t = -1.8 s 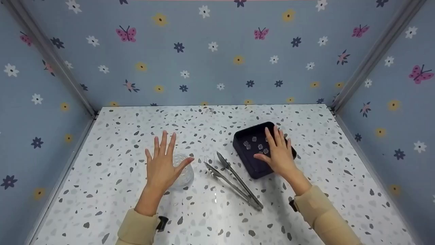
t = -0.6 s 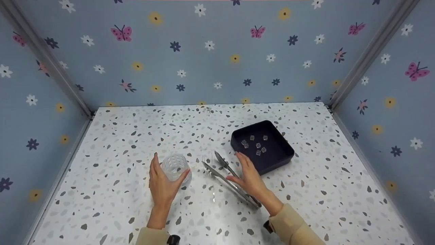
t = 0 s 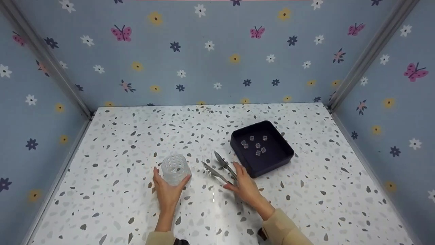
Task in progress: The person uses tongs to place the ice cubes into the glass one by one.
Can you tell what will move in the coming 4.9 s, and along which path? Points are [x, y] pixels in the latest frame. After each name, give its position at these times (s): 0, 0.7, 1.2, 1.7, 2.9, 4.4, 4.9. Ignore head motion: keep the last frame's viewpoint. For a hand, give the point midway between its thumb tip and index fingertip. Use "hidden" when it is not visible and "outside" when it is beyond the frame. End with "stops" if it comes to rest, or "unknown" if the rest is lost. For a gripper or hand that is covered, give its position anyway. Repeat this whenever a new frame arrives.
clear drinking glass: [176, 169] [176, 169] [175, 169] [176, 169] [183, 169] [204, 171] [212, 172]
metal tongs: [230, 179] [230, 179] [230, 179] [231, 180] [248, 176] [272, 158] [279, 152]
left hand: [167, 168] [170, 166] [171, 166] [172, 167] [179, 168] [199, 170] [206, 171]
right hand: [225, 170] [224, 176] [225, 177] [226, 175] [242, 171] [268, 154] [272, 149]

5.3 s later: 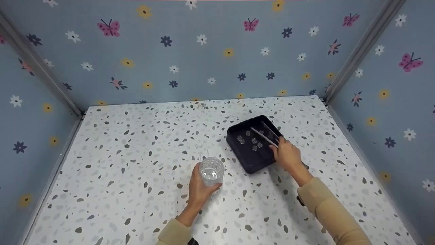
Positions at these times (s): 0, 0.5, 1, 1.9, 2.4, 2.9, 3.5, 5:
metal tongs: [277, 144] [276, 140] [274, 138] [275, 139] [276, 140] [277, 140] [280, 140] [271, 154]
right hand: [270, 140] [271, 138] [269, 136] [270, 136] [270, 136] [270, 138] [274, 138] [263, 151]

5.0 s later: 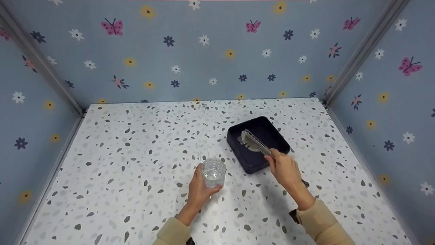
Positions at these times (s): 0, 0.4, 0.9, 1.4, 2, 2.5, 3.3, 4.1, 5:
metal tongs: [271, 154] [262, 161] [250, 170] [246, 177] [249, 175] [255, 171] [269, 160] [279, 152] [279, 152]
right hand: [263, 151] [254, 159] [243, 168] [238, 171] [241, 169] [248, 165] [263, 156] [273, 148] [273, 149]

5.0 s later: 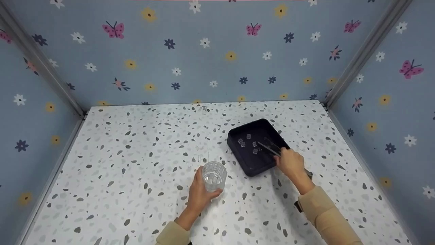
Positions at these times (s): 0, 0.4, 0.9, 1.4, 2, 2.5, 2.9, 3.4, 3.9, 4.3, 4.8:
metal tongs: [279, 154] [279, 155] [279, 155] [279, 154] [279, 153] [281, 153] [282, 153] [280, 154] [274, 158] [269, 160] [261, 160]
clear ice cube: [260, 148] [260, 148] [261, 148] [262, 148] [263, 147] [262, 146] [257, 145] [249, 144] [241, 142] [235, 147] [228, 152]
right hand: [274, 152] [272, 151] [272, 151] [272, 151] [272, 151] [274, 151] [274, 150] [271, 151] [266, 156] [261, 157] [252, 155]

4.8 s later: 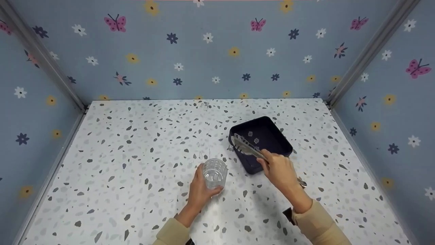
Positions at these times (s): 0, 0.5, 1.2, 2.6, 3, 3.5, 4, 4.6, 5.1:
metal tongs: [263, 158] [259, 157] [250, 155] [242, 155] [242, 154] [243, 154] [243, 155] [245, 155] [248, 155]
right hand: [254, 153] [249, 153] [242, 150] [236, 148] [236, 150] [237, 153] [239, 153] stops

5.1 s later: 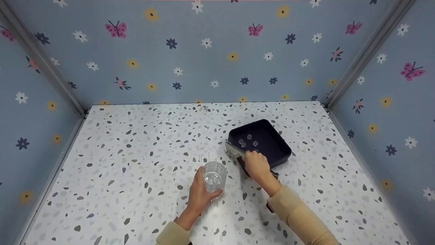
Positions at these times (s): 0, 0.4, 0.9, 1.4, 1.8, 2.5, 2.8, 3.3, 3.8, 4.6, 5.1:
metal tongs: [247, 158] [251, 157] [252, 159] [247, 167] [243, 173] [241, 174] [242, 173] [246, 172] [254, 167] [270, 157] [273, 158]
right hand: [241, 155] [244, 154] [244, 156] [239, 164] [236, 170] [233, 172] [233, 169] [238, 166] [246, 159] [261, 151] [265, 152]

